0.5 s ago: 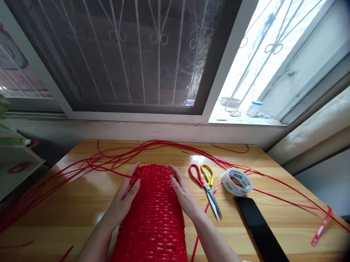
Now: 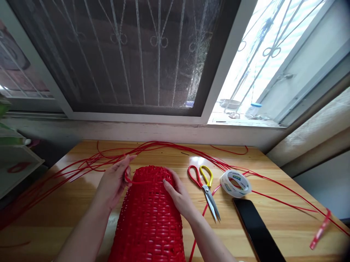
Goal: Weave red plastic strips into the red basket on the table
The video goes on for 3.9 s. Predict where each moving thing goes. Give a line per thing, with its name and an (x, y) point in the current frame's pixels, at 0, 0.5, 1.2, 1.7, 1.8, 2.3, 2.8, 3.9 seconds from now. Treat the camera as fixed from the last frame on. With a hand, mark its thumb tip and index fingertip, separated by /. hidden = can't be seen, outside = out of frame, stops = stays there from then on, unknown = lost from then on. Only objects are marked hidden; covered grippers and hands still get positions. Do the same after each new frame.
red woven basket: (150, 216) (152, 217) (152, 218) (154, 218) (155, 218) stops
red plastic strip: (139, 183) (142, 184) (147, 188) (148, 185) (149, 186) (150, 186) (145, 185) (150, 182)
left hand: (131, 158)/(135, 156) (147, 185)/(148, 181) (149, 188)/(152, 189) (150, 187)/(152, 180) (149, 189)/(152, 181) (150, 194)/(152, 186) (149, 192)/(150, 191) (152, 185)/(152, 180)
right hand: (165, 181)/(165, 169) (165, 181)/(165, 169) (165, 181)/(164, 169) (164, 181)/(164, 169) (164, 182)/(164, 169) (160, 176)/(153, 174) (157, 182)/(155, 182) (164, 182)/(157, 182)

